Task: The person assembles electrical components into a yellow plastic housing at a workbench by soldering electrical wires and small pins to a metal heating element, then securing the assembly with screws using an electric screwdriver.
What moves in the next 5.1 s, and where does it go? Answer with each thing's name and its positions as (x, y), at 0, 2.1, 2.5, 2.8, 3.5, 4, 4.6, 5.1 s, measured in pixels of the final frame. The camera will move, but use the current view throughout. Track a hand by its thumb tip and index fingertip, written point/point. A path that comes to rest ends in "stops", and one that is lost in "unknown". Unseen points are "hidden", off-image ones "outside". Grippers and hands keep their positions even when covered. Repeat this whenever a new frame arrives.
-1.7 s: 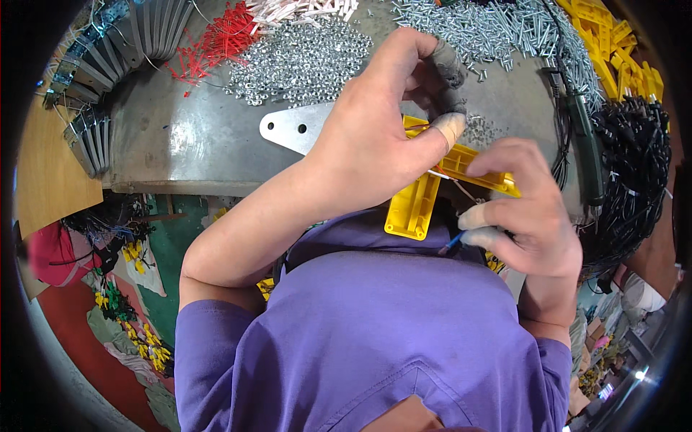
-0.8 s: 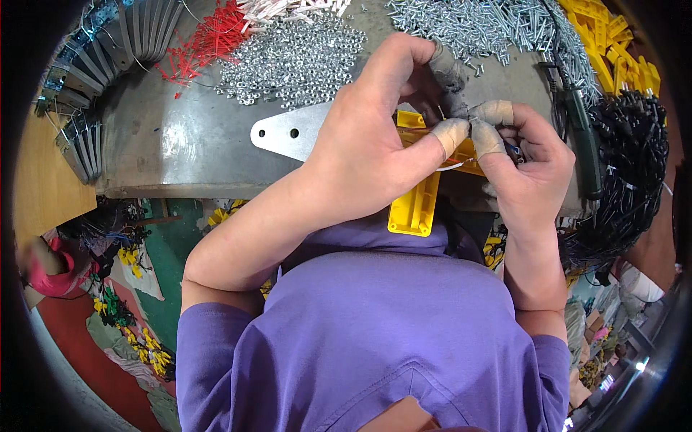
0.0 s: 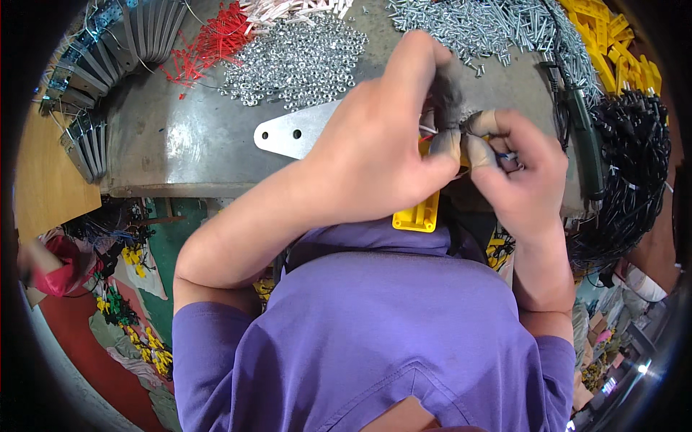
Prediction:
yellow housing with metal heating plate: (416, 214) (383, 142) stops
black power cord: (510, 162) (547, 190) stops
soldering iron with black and orange handle: hidden hidden hidden (611, 136) (592, 157) (593, 155) (593, 163) (586, 175)
thin solder wire: hidden hidden hidden (379, 103) (406, 101) (403, 104) (408, 116) (408, 118)
left hand: (443, 144)/(448, 78) (272, 95)/(273, 71) (274, 95)/(273, 65) (320, 111)/(323, 99) (349, 105)/(342, 93) (349, 110)/(344, 102) (355, 117)/(354, 104) (363, 117)/(366, 114)
right hand: (464, 144)/(470, 127) outside unknown

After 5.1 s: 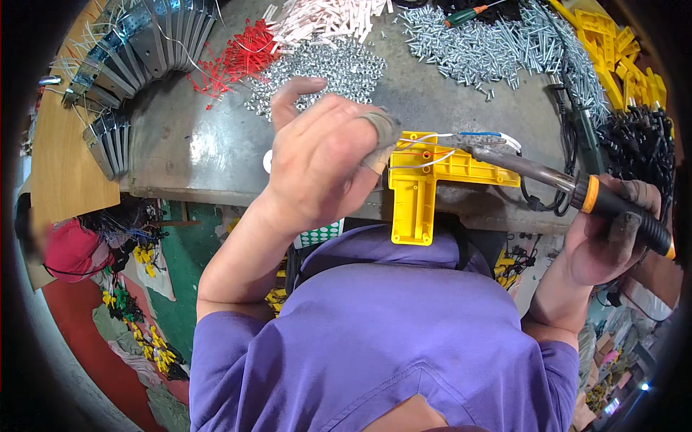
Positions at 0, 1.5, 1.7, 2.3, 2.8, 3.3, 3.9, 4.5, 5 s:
yellow housing with metal heating plate: (397, 162) (397, 162) (397, 162) (397, 162) (410, 187) (358, 151) (413, 224) (401, 183) (413, 198)
black power cord: (546, 206) (546, 206) (546, 206) (534, 200) (572, 142) (569, 149) (571, 157) (568, 172) (567, 176)
soldering iron with black and orange handle: (585, 192) outside outside hidden hidden hidden hidden hidden hidden
thin solder wire: (419, 141) (416, 63) (413, 65) (402, 70) stops
left hand: (379, 139)/(382, 137) (381, 74)/(389, 45) (414, 66)/(422, 39) (503, 126)/(512, 95) (423, 157)/(429, 114) (473, 197)/(478, 172) (443, 188)/(440, 163) (410, 170)/(436, 115) (416, 153)/(444, 120)

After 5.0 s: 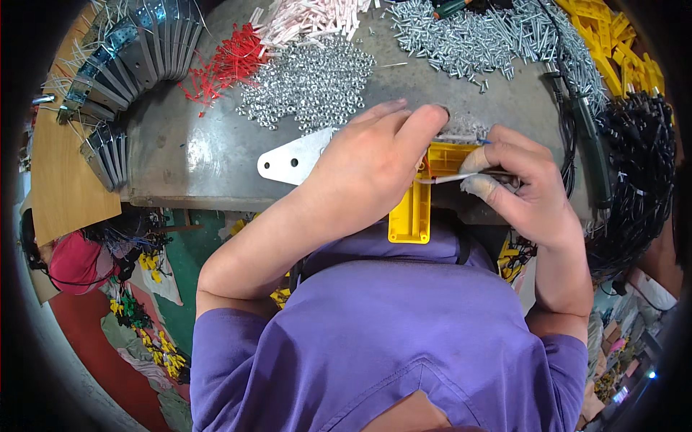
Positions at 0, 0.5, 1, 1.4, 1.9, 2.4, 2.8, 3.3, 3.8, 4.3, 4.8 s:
yellow housing with metal heating plate: (409, 197) (416, 204) (410, 207) (295, 156) (295, 156) (416, 193) (413, 181) (416, 145) (417, 174) (412, 213) (397, 157)
black power cord: (568, 167) (540, 214) (540, 214) (540, 214) (540, 214) (540, 214) (540, 214) (536, 206) (545, 186) (554, 176) (563, 165)
small green and orange screwdriver: (451, 8) (452, 49) (444, 141) (446, 92) (445, 54) (443, 31) stops
left hand: (411, 149)/(437, 115) (408, 163)/(437, 131) (420, 165)/(439, 132) (522, 189)/(533, 131) (548, 182)/(540, 109) (407, 164)/(424, 143) (393, 173)/(417, 123) (438, 217)/(459, 177) (386, 164)/(418, 130) (414, 180)/(437, 161) (415, 264)/(432, 222)
right hand: (475, 184)/(471, 164) outside (587, 116)/(540, 170) (583, 167)/(527, 172) (522, 79)/(463, 72) (454, 17)/outside (439, 193)/(442, 169) (540, 222)/(546, 199) (522, 181)/(526, 166) (456, 174)/(453, 165) (443, 168)/(421, 153)

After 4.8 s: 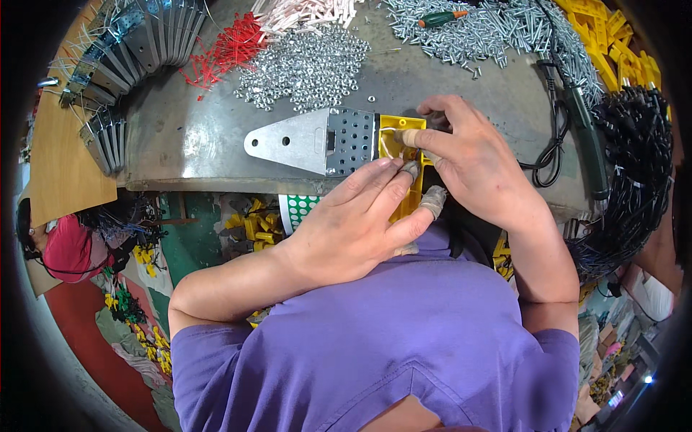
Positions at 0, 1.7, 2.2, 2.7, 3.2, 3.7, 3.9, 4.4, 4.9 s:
yellow housing with metal heating plate: (387, 140) (407, 139) (400, 138) (400, 137) (387, 133) (321, 133) (325, 130) (324, 127) (375, 135)
yellow plastic housing cover: hidden (537, 264) (600, 172) (486, 181) (430, 159) (434, 158) (434, 147) (438, 142) (426, 148)
left hand: (405, 250)/(422, 207) (420, 236)/(443, 218) (414, 226)/(446, 210) (407, 231)/(435, 215) (385, 264)/(405, 274) (405, 195)/(457, 167) (415, 213)/(452, 162) (411, 215)/(454, 158) (379, 16)/outside
right hand: (434, 153)/(411, 137) (622, 241)/(606, 191) (575, 212)/(545, 162) (465, 176)/(486, 118) (453, 162)/(455, 112) (469, 143)/(458, 117) (469, 142)/(458, 116) (480, 73)/(470, 52) (488, 101)/(474, 56)

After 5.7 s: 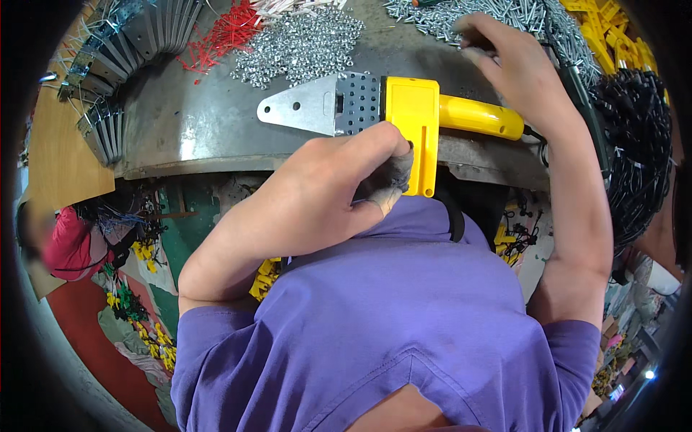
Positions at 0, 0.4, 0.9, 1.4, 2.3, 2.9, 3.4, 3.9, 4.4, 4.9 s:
yellow housing with metal heating plate: (370, 104) (370, 104) (370, 104) (370, 104) (370, 104) (370, 104) (278, 97) (317, 102) (373, 115) (373, 115)
left hand: (387, 196)/(391, 166) (394, 201)/(402, 168) (401, 207)/(410, 158) (406, 135)/(410, 101) (386, 1)/outside (378, 5)/outside (399, 99)/(412, 70) (417, 112)/(428, 79) (444, 82)/(453, 41) (471, 71)/(482, 37)
right hand: (472, 54)/(463, 27) (473, 47)/(465, 28) (501, 109)/(480, 65) (467, 55)/(452, 32) (456, 70)/(424, 41) (506, 145)/(511, 130) (553, 87)/(557, 76) (553, 19)/(551, 6) (507, 55)/(510, 37) (555, 20)/(556, 11)

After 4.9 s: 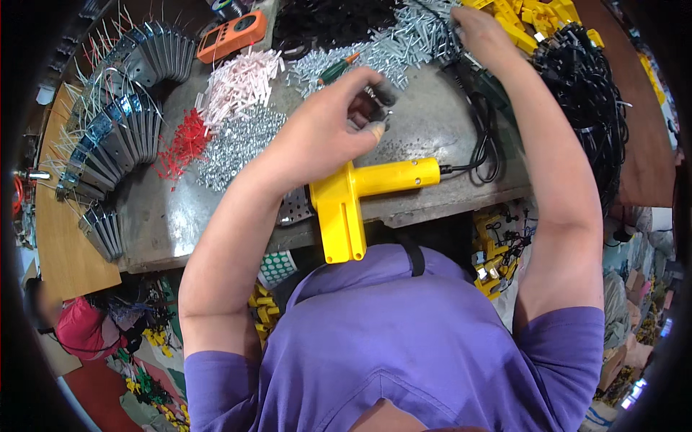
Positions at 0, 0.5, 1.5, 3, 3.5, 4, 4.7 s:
yellow housing with metal heating plate: (301, 203) (301, 203) (301, 203) (281, 200) (287, 193) (298, 177) (306, 161)
yellow plastic housing cover: (346, 190) (346, 190) (346, 190) (369, 185) (373, 181) (388, 158) (395, 147)
dark green electric screwdriver: (500, 99) (500, 99) (500, 99) (485, 122) (486, 97) (489, 103) (437, 213)
left hand: (372, 131)/(374, 94) (370, 147)/(380, 106) (393, 148)/(382, 154) (381, 251)/(382, 207) (385, 247)/(381, 208) (394, 226)/(395, 181) (401, 206)/(404, 163)
right hand: (458, 28)/(457, 18) (459, 32)/(458, 23) (391, 205)/(367, 187) (488, 146)/(444, 70) (510, 119)/(451, 48) (511, 142)/(482, 89) (463, 315)/(408, 180)

